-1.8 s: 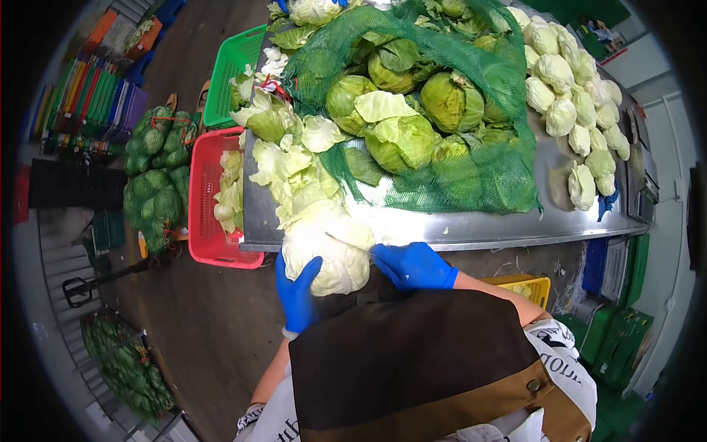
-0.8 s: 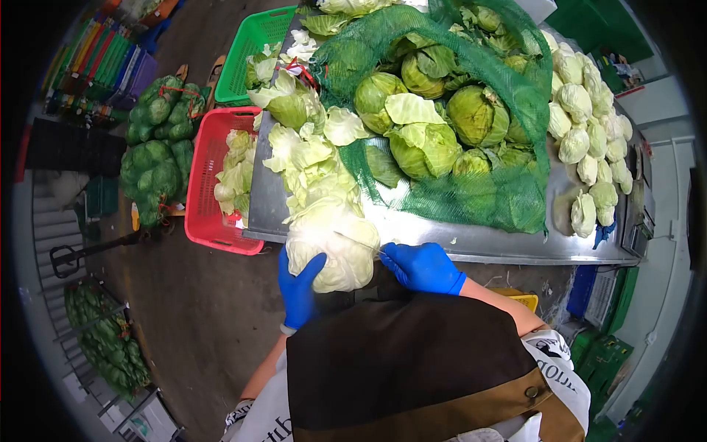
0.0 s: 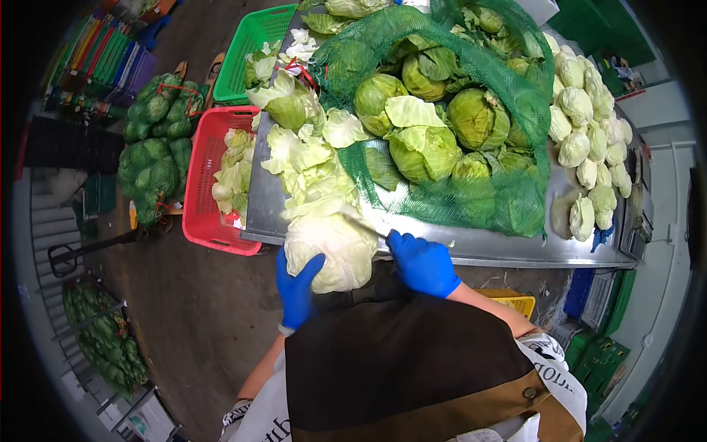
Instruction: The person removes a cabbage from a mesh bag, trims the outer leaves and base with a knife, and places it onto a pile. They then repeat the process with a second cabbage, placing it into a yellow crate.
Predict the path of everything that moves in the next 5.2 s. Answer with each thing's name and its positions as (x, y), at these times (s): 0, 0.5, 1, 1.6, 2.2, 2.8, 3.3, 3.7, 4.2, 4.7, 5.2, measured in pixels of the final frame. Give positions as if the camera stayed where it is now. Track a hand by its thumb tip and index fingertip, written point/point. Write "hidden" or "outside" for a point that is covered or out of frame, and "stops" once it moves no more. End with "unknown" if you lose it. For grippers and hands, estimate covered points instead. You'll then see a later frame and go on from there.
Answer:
pale trimmed cabbage: (330, 251) (327, 224) (347, 224) (330, 183) (330, 170) (498, 201) (586, 245) (603, 235) (599, 241) stops
light green cabbage: (424, 152) (424, 152) (424, 152) (424, 152) (424, 152) (424, 152) (424, 152) (424, 152) (424, 152) (415, 157) (372, 166)
knife: (378, 233) (392, 203) (386, 165) (428, 173) (448, 170) (501, 254) (569, 262) (596, 246) (557, 168) (454, 136) (382, 170)
pile of loose pale cabbage leaves: (308, 169) (308, 169) (308, 169) (308, 169) (308, 169) (308, 169) (308, 169) (308, 169) (315, 169) (234, 154) (233, 165)
left hand: (318, 257)/(300, 237) (304, 250)/(295, 215) (329, 246)/(314, 175) (308, 206)/(305, 169) (346, 192)/(356, 159) (472, 192)/(475, 180) (487, 183)/(486, 178) (466, 186)/(463, 184) (371, 220)/(355, 190) (242, 161)/(236, 143) (372, 179)/(354, 151)
right hand: (395, 252)/(397, 245) (397, 210)/(399, 213) (375, 196)/(380, 180) (408, 183)/(418, 150) (428, 198)/(438, 158) (527, 228)/(507, 212) (592, 261)/(585, 251) (611, 245)/(607, 240) (546, 168)/(538, 154) (442, 139)/(438, 127) (389, 187)/(389, 158)

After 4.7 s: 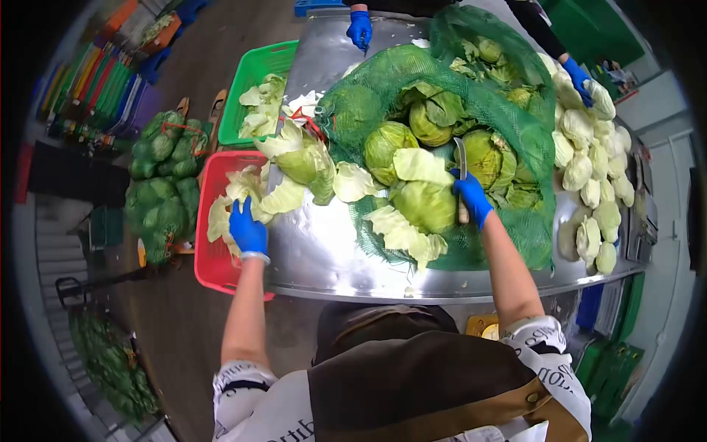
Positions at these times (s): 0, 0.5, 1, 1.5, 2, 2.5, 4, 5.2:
light green cabbage: (425, 204) (385, 219) (318, 232) (314, 231) (316, 230) (313, 221) (298, 235) (326, 260)
knife: (463, 182) (396, 227) (380, 231) (363, 235) (347, 239) (335, 222) (342, 212) (361, 210)
large green outer cabbage leaves: hidden hidden (354, 201) (331, 188) (336, 188) (336, 188) (332, 179) (314, 182)
left hand: (255, 217)/(248, 199) (387, 235)/(367, 205) (317, 255)/(285, 223) (331, 249)/(293, 213) (328, 246)/(288, 209) (328, 235)/(290, 203) (289, 244)/(281, 226) (279, 259)/(303, 246)
right hand: (452, 187)/(447, 173) (404, 243)/(403, 214) (340, 240)/(329, 218) (336, 194)/(350, 175) (352, 253)/(350, 236) (346, 235)/(344, 228) (346, 224)/(356, 228) (353, 221)/(356, 215)

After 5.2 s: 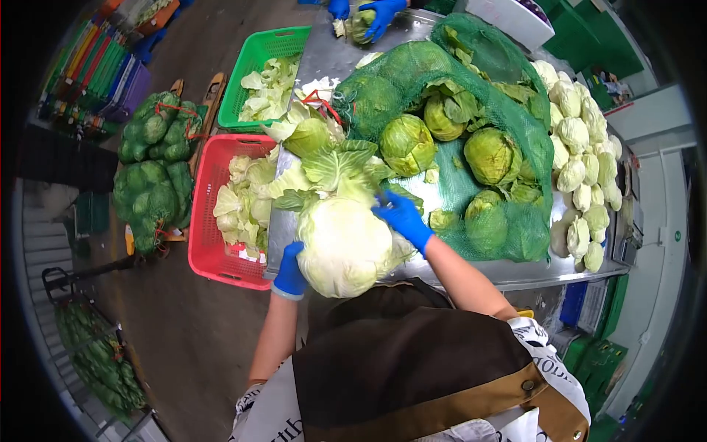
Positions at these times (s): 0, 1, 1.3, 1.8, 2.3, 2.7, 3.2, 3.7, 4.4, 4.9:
light green cabbage: (344, 246) (354, 257) (366, 242) (363, 262) (357, 251) (358, 230) (347, 240) (350, 239) (342, 219) (382, 239)
knife: (381, 197) (388, 195) (405, 219) (401, 203) (396, 189) (405, 202) (381, 243) (386, 242) (402, 222) (421, 211)
left hand: (300, 244)/(321, 231) (334, 256)/(331, 224) (327, 247)/(325, 224) (349, 262)/(342, 229) (340, 269)/(323, 217) (316, 250)/(304, 206) (339, 236)/(326, 226) (339, 232)/(329, 224) (329, 243)/(297, 201) (334, 231)/(330, 222)
right hand: (374, 208)/(375, 202) (373, 213)/(373, 205) (391, 230)/(390, 224) (375, 238)/(364, 218) (390, 202)/(391, 188) (404, 212)/(388, 204) (388, 255)/(387, 247) (401, 255)/(398, 247) (404, 226)/(401, 228) (409, 237)/(401, 214)

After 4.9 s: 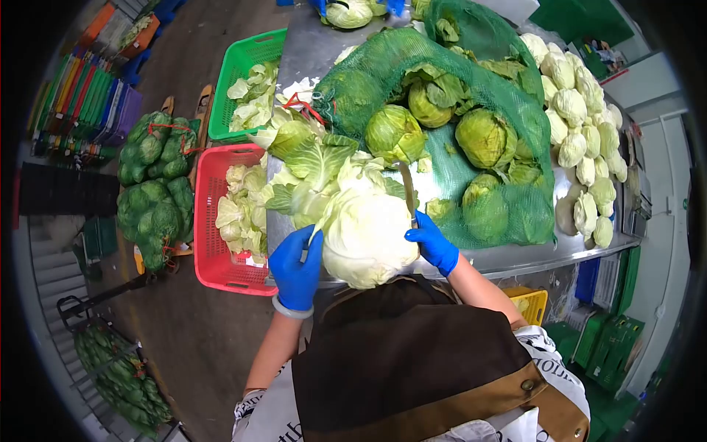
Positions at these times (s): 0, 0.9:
light green cabbage: (370, 239) (325, 235)
knife: (411, 204) (367, 242)
left hand: (317, 237)/(313, 228) (315, 236)/(295, 234)
right hand: (400, 234)/(391, 210) (377, 255)/(375, 246)

